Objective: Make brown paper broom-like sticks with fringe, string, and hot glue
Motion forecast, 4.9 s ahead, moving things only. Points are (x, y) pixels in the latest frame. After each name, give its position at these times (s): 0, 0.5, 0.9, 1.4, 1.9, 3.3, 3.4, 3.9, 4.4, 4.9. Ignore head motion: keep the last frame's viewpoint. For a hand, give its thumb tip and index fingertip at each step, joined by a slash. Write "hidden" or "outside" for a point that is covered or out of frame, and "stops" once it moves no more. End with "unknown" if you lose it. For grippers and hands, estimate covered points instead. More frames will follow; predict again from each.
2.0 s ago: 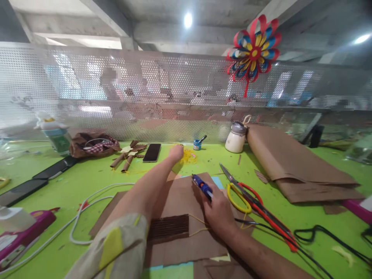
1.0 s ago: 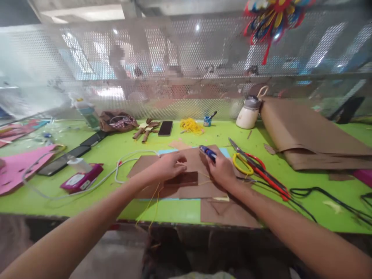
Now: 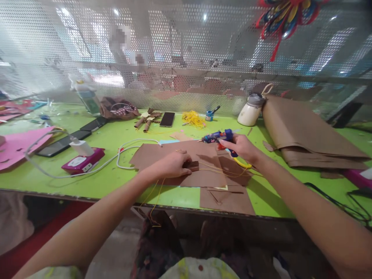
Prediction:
blue hot glue gun: (223, 138) (225, 154) (221, 153) (221, 154) stops
loose yellow string: (158, 192) (157, 199) stops
right hand: (220, 142)/(217, 144) (221, 158)/(215, 157) (219, 158)/(216, 162) (219, 158)/(223, 167) (218, 159)/(219, 166) (218, 160)/(218, 165) (218, 161)/(217, 165) (216, 163)/(211, 163) (218, 159)/(217, 164) (216, 161)/(213, 163)

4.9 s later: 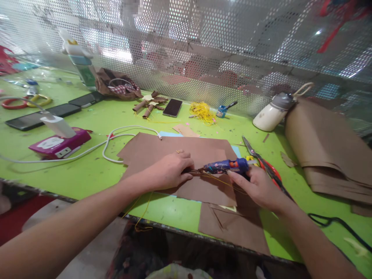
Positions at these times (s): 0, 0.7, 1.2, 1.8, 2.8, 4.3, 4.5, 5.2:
blue hot glue gun: (232, 166) (231, 166) (233, 166) (232, 164) (238, 163) (244, 162) (243, 163) (239, 166)
loose yellow string: (145, 209) (145, 209) (145, 210) (145, 209) (145, 208) (147, 199) stops
left hand: (194, 176)/(192, 175) (194, 176)/(192, 174) (193, 175)/(191, 174) (193, 175)/(191, 175) (193, 175)/(191, 174) (196, 167)/(195, 173) stops
right hand: (229, 173)/(222, 172) (227, 174)/(222, 175) (229, 172)/(225, 177) (229, 170)/(229, 178) (233, 169)/(234, 177) (241, 169)/(237, 177) (240, 169)/(237, 179) (234, 174)/(227, 174)

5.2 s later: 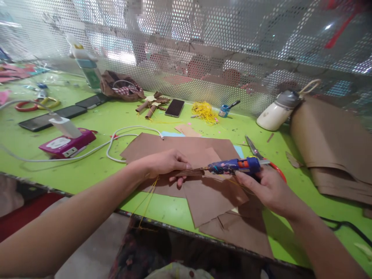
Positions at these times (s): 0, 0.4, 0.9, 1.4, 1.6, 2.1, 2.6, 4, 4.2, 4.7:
right hand: (235, 174)/(229, 174) (236, 178)/(230, 178) (236, 180)/(229, 173) (237, 179)/(229, 175) (236, 180)/(229, 175) (237, 180)/(232, 178) (238, 180)/(234, 178) (237, 178)/(231, 176) (238, 177)/(232, 175) (254, 195)/(237, 177)

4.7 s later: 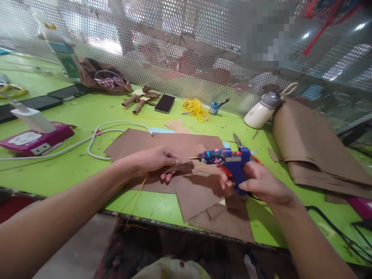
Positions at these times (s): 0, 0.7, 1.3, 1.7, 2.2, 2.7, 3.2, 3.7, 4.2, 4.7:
blue hot glue gun: (231, 160) (236, 149) (225, 168) (228, 168) (230, 164) stops
right hand: (239, 188)/(224, 172) (242, 173)/(231, 156) (231, 183)/(218, 178) (231, 183)/(225, 188) (234, 178)/(226, 177) (233, 179)/(229, 179) (231, 179)/(227, 180) (230, 177)/(220, 171) (231, 178)/(224, 173) (229, 177)/(222, 175)

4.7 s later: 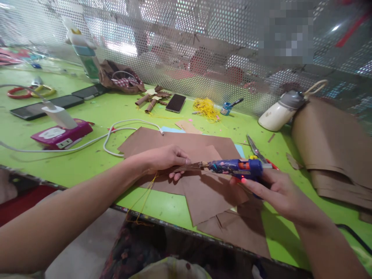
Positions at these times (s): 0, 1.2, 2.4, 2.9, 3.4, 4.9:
right hand: (243, 181)/(235, 179) (243, 185)/(232, 175) (244, 184)/(234, 177) (244, 185)/(232, 175) (245, 187)/(231, 172) (247, 181)/(235, 175)

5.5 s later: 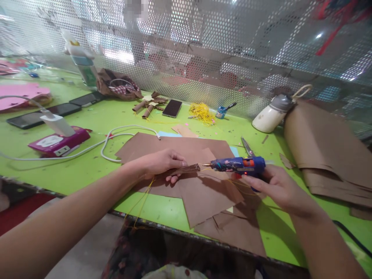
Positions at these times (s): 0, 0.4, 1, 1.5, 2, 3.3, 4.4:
blue hot glue gun: (244, 165) (249, 156) (235, 144) (224, 142) (223, 148) (228, 152) (228, 152)
dark brown fringed paper strip with string: (185, 170) (190, 168) (191, 170) (190, 170) (189, 168) (185, 178) (177, 188)
loose yellow string: (144, 199) (144, 200) (143, 208) (142, 208) (143, 207) (140, 216) (138, 230)
small square brown paper sheet: (208, 190) (208, 190) (208, 190) (208, 190) (208, 190) (211, 178) (199, 178)
left hand: (192, 166)/(182, 177) (194, 171)/(190, 177) (189, 179)/(186, 173) (189, 177)/(183, 174) (193, 174)/(182, 174) (187, 183)/(190, 177) (172, 190)/(173, 189)
right hand: (243, 179)/(233, 171) (243, 163)/(239, 157) (240, 151)/(238, 139) (229, 147)/(227, 138) (231, 166)/(225, 156) (205, 206)/(201, 204) (199, 202)/(195, 207)

